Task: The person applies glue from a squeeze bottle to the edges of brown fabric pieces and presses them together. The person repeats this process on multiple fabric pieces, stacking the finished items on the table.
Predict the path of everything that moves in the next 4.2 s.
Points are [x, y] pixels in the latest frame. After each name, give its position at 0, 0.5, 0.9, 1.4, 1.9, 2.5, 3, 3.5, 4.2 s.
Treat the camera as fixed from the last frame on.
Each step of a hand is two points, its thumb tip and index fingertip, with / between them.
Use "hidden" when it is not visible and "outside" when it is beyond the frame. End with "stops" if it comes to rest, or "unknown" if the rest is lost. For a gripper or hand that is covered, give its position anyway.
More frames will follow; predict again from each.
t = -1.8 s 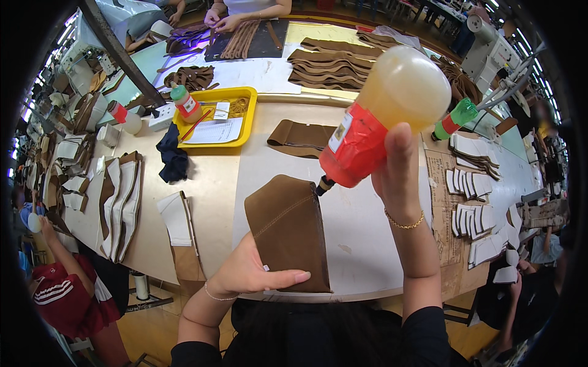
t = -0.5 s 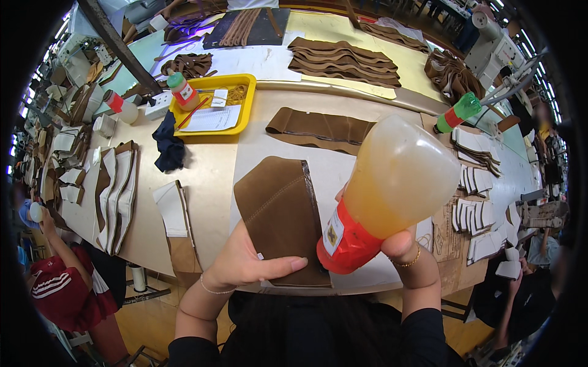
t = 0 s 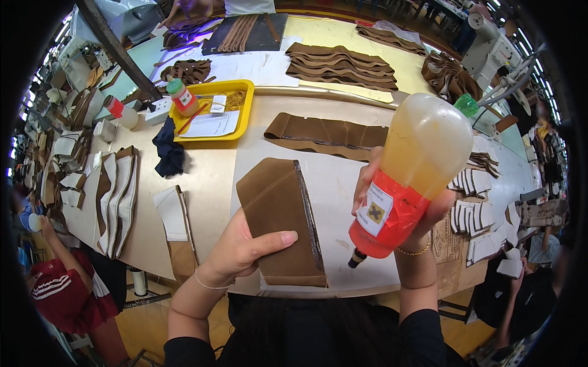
glue squeeze bottle with red tape: [411, 176] [433, 159] [419, 154] [384, 199] [417, 175] [362, 193] [410, 210] [416, 207] [431, 198]
brown fabric piece: [282, 220] [268, 199] [290, 218] [289, 223] [263, 219] [236, 216] [309, 210] [304, 208] [314, 194]
left hand: [294, 236]/[292, 189] [274, 206]/[274, 160] [301, 221]/[303, 177] [304, 229]/[315, 192] [271, 199]/[280, 172] [176, 168]/[205, 160] [259, 194]/[254, 192] [228, 187]/[223, 200] [237, 183]/[231, 188]
right hand: [466, 195]/[369, 164] [452, 150]/[415, 146] [439, 150]/[361, 128] [395, 216]/[329, 156] [446, 168]/[380, 175] [385, 181]/[340, 189] [422, 206]/[394, 199] [432, 201]/[400, 202] [449, 189]/[420, 200]

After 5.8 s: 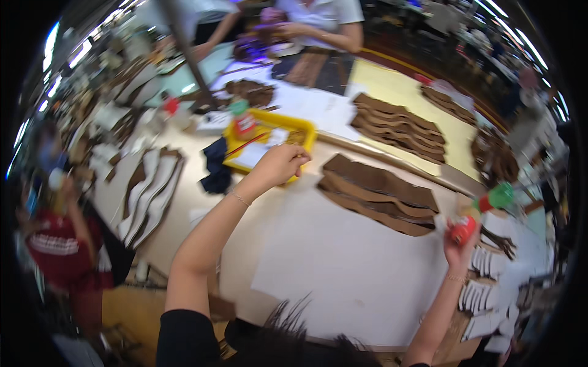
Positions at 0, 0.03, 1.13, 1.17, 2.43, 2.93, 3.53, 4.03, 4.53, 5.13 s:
glue squeeze bottle with red tape: [464, 227] [465, 230] [453, 268] stops
brown fabric piece: [199, 217] [199, 217] [238, 259] [243, 265] outside [322, 362] [410, 266] [333, 294] [320, 285] [292, 292]
brown fabric piece: hidden hidden hidden hidden hidden hidden [391, 227] [328, 289] [327, 280] [323, 278]
left hand: [308, 162]/[304, 160] [297, 163]/[293, 164] [230, 242]/[241, 230] [234, 249]/[246, 235] outside/[288, 335] [268, 354]/[284, 335] [160, 231]/[186, 99] [252, 308]/[250, 265] [314, 276]/[314, 262] [309, 274]/[299, 271]
right hand: [480, 222]/[462, 216] [479, 227]/[461, 221] [342, 275]/[344, 256] [324, 278]/[330, 251] [375, 350]/[395, 357] outside/[355, 339] [483, 262]/[501, 277] [405, 289]/[421, 288] [373, 289]/[370, 284] [351, 282]/[349, 283]

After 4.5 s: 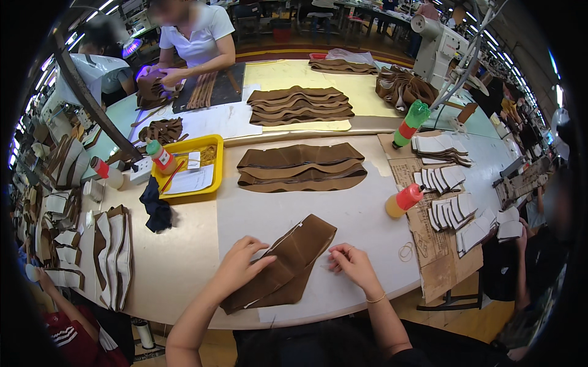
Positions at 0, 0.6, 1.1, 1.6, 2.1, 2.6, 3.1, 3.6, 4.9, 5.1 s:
glue squeeze bottle with red tape: [403, 201] [403, 201] [403, 201] [403, 201] [403, 201] [406, 198] [404, 191] [356, 156] [351, 184] [354, 195]
brown fabric piece: [278, 268] [259, 286] [188, 262] [222, 260] [234, 249] [247, 250] [276, 239] [266, 240] [257, 239] [254, 235]
brown fabric piece: [287, 263] [288, 265] [308, 282] [324, 282] [340, 278] [340, 286] stops
left hand: [270, 263]/[265, 251] [267, 265]/[257, 266] [144, 283]/[165, 251] [222, 259]/[218, 229] [242, 264]/[225, 226] [244, 263]/[241, 228] [292, 267]/[288, 233] [285, 270]/[281, 232] [280, 271]/[275, 231] [277, 266]/[271, 227]
right hand: [335, 254]/[331, 252] [311, 256]/[312, 259] [345, 258]/[345, 253] [319, 273]/[321, 257] [331, 305]/[323, 293] [419, 204]/[399, 187] [415, 207]/[397, 172] [387, 177]/[353, 126] [362, 221]/[335, 156] [368, 238]/[332, 171]

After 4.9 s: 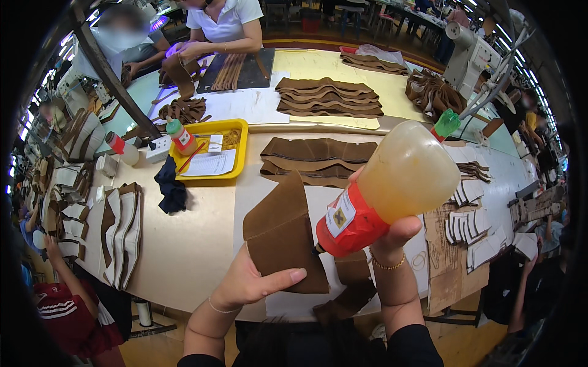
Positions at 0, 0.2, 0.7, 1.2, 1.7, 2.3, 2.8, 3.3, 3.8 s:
glue squeeze bottle with red tape: [388, 190] [390, 202] [417, 201] [396, 148] [329, 206] [320, 228] [360, 155] [338, 160] [343, 188]
brown fabric piece: [283, 237] [280, 232] [263, 238] [271, 239] [243, 212] [255, 228] [258, 253] stops
left hand: [304, 272]/[302, 229] [301, 267]/[298, 225] [258, 241]/[268, 205] [278, 238]/[283, 218] [230, 205]/[241, 194] [261, 245]/[260, 214] [265, 298]/[269, 238] [267, 304]/[273, 245] [266, 299]/[272, 242]
right hand: [399, 233]/[372, 158] [401, 250]/[367, 173] [464, 194]/[387, 194] [450, 153]/[383, 115] [363, 175]/[303, 200] [348, 201]/[297, 222] [399, 166]/[354, 121] [362, 172]/[322, 136] [382, 202]/[331, 156]

